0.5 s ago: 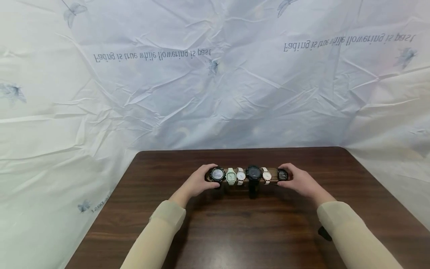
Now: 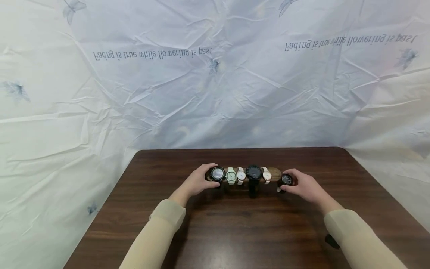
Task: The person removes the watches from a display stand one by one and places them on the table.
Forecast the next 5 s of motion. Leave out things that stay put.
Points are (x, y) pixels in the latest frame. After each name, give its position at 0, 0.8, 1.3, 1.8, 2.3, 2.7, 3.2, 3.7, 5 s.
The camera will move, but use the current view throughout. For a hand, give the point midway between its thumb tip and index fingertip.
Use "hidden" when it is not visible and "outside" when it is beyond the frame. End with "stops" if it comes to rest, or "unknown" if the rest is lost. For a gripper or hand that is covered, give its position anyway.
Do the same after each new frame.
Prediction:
black square-faced watch: (286, 181) (283, 196) (282, 198) (283, 202) (282, 205) stops
right hand: (285, 181) (284, 196) (286, 199) (290, 202) (291, 206) (290, 206) (292, 196) (288, 185) (274, 180)

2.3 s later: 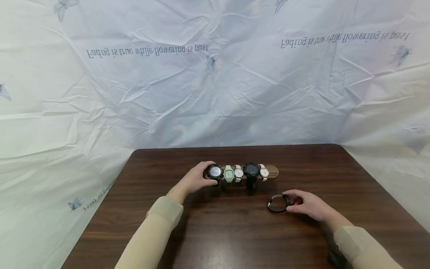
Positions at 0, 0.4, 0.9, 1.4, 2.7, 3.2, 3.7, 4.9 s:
rose-gold watch with pale strap: (264, 173) (264, 173) (264, 173) (264, 173) (264, 173) (264, 173) (266, 174) (273, 173)
right hand: (288, 203) (288, 203) (290, 193) (285, 182) (272, 177) (265, 173) (266, 177) (272, 175)

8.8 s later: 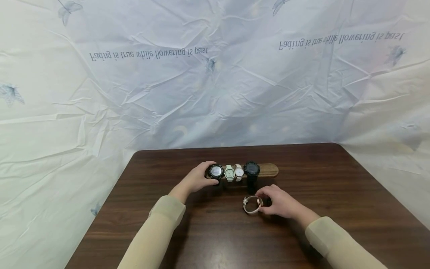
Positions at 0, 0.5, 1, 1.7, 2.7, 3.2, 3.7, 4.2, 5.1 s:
large black round watch with dark face: (252, 170) (252, 170) (252, 170) (252, 170) (252, 170) (252, 171) (255, 170) (263, 170) (268, 170)
right hand: (259, 205) (259, 208) (259, 208) (263, 191) (255, 171) (253, 171) (257, 170) (265, 171) (269, 170)

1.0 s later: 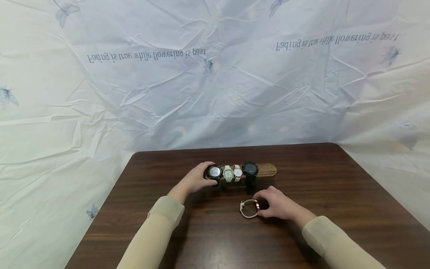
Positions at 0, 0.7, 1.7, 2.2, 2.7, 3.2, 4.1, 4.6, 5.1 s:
large black round watch with dark face: (250, 170) (250, 170) (250, 170) (250, 171) (253, 170) (261, 170) (266, 170) (270, 170) (273, 171)
right hand: (258, 208) (262, 191) (253, 171) (251, 171) (255, 170) (263, 171) (267, 170) (271, 172) (274, 172)

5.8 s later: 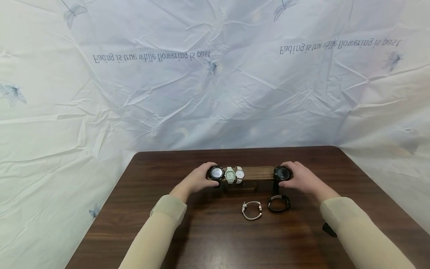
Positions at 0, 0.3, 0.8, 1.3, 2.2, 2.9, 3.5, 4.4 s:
large black round watch with dark face: (282, 175) (284, 175) (289, 173) (287, 171) (268, 175) (253, 183) (239, 192) (231, 201)
right hand: (283, 176) (285, 176) (290, 174) (287, 172) (269, 176) (254, 184) (240, 192) (233, 200)

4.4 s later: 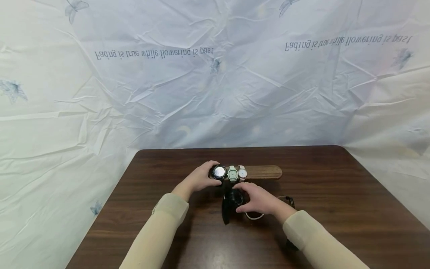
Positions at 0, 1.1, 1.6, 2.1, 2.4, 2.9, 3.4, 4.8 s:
large black round watch with dark face: (233, 200) (232, 205) (232, 207) (232, 208) stops
right hand: (236, 200) (235, 204) (236, 207) (237, 208) (237, 209) (236, 209) (241, 204) (261, 173)

